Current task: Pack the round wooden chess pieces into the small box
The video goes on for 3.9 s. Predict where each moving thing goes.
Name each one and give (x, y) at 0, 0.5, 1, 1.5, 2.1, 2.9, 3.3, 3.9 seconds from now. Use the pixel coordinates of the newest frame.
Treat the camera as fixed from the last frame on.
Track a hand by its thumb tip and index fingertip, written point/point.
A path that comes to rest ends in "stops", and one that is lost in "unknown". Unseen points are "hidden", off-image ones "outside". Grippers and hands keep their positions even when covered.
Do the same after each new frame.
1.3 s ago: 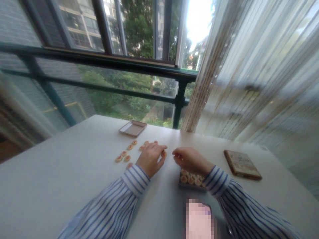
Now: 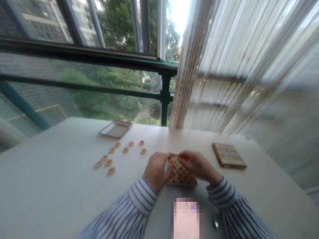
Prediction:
left hand: (171, 165)/(173, 156) (171, 168)/(173, 159) (173, 169)/(173, 160) (170, 165)/(172, 162) (171, 166)/(172, 163) (172, 166)/(172, 164) (172, 166)/(172, 164) (170, 164)/(170, 161)
right hand: (180, 161)/(178, 161) (176, 165)/(174, 164) (175, 166)/(174, 165) (176, 166)/(174, 164) (177, 167)/(173, 165) (176, 166)/(172, 165) (176, 166)/(172, 165) (176, 166)/(172, 161)

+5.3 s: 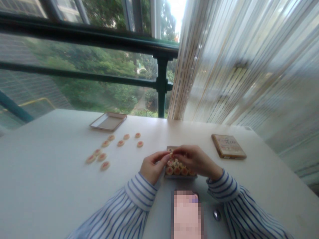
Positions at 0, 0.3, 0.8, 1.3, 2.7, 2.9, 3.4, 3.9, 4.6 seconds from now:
round wooden chess piece: (171, 154) (172, 155) (173, 156) (177, 157) (178, 162) stops
left hand: (170, 158)/(171, 153) (169, 157)/(170, 154) (169, 157)/(170, 154) (164, 154)/(164, 152) (165, 155)/(165, 154) (165, 155)/(166, 154) (165, 155)/(166, 154) (165, 155)/(166, 155) (167, 158)/(168, 155)
right hand: (176, 158)/(171, 156) (175, 162)/(171, 157) (175, 162)/(173, 157) (179, 161)/(177, 159) (179, 164)/(182, 165) stops

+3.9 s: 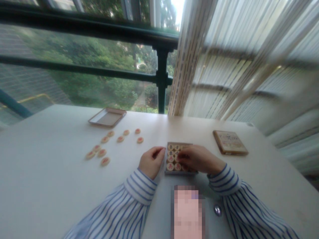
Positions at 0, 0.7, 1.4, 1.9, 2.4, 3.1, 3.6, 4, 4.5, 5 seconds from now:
left hand: (165, 151)/(166, 151) (167, 154)/(168, 151) (168, 157)/(169, 154) (168, 157)/(169, 155) (168, 156)/(169, 154) (165, 152)/(166, 150) (160, 151)/(162, 148) (147, 147)/(149, 144) (128, 137)/(128, 133) (127, 135)/(127, 131)
right hand: (179, 160)/(181, 162) (179, 160)/(181, 161) (179, 160)/(182, 162) (180, 161)/(182, 162) (180, 161)/(182, 161) (183, 154)/(182, 154) (182, 152)/(182, 153) (173, 145)/(173, 146) (151, 136)/(152, 138) (140, 136)/(142, 138)

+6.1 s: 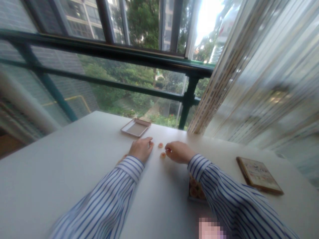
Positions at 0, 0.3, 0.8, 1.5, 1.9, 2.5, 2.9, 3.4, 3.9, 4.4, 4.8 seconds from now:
round wooden chess piece: (151, 143) (152, 143) (157, 148) (166, 156) (174, 161) (187, 166) (193, 168) (195, 172) (197, 176) stops
left hand: (152, 145)/(153, 140) (153, 144)/(154, 137) (159, 149)/(158, 140) (167, 158)/(168, 147) (175, 164)/(175, 153) (187, 169)/(188, 157) (193, 172)/(194, 160) (195, 177)/(195, 166) (195, 180)/(197, 170) stops
right hand: (168, 152)/(167, 152) (170, 152)/(168, 152) (175, 153)/(173, 152) (187, 161)/(183, 158) (194, 166)/(189, 163) (203, 173)/(199, 171) (206, 173)/(201, 170) (207, 173)/(203, 171) (205, 178)/(198, 175) stops

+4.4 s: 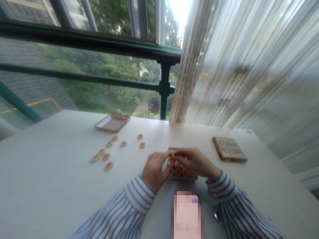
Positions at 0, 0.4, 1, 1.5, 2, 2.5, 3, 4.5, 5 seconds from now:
round wooden chess piece: (172, 159) (173, 158) (173, 156) (172, 155) (172, 154) (172, 156) (172, 156) (175, 158) (182, 157)
left hand: (171, 163)/(173, 154) (172, 163)/(173, 154) (170, 161)/(170, 154) (171, 160)/(170, 155) (170, 158)/(170, 154) (169, 157)/(169, 153) (169, 158)/(170, 154) (170, 158)/(171, 155) (167, 156)/(167, 154)
right hand: (176, 159)/(171, 158) (176, 158)/(172, 158) (176, 156)/(173, 154) (176, 156)/(172, 154) (175, 159)/(171, 153) (174, 162)/(170, 152) (174, 162)/(171, 155) (177, 162)/(174, 159) (184, 160)/(182, 158)

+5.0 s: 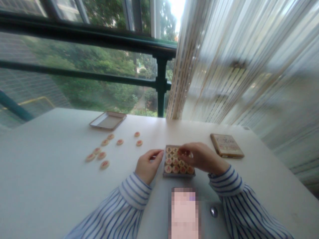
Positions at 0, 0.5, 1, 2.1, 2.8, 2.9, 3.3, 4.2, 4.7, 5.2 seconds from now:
round wooden chess piece: (179, 155) (183, 155) (183, 159) stops
right hand: (181, 157)/(179, 155) (185, 160)/(183, 159) (185, 161)/(184, 160) (184, 162)/(184, 161) (184, 163)/(185, 162) stops

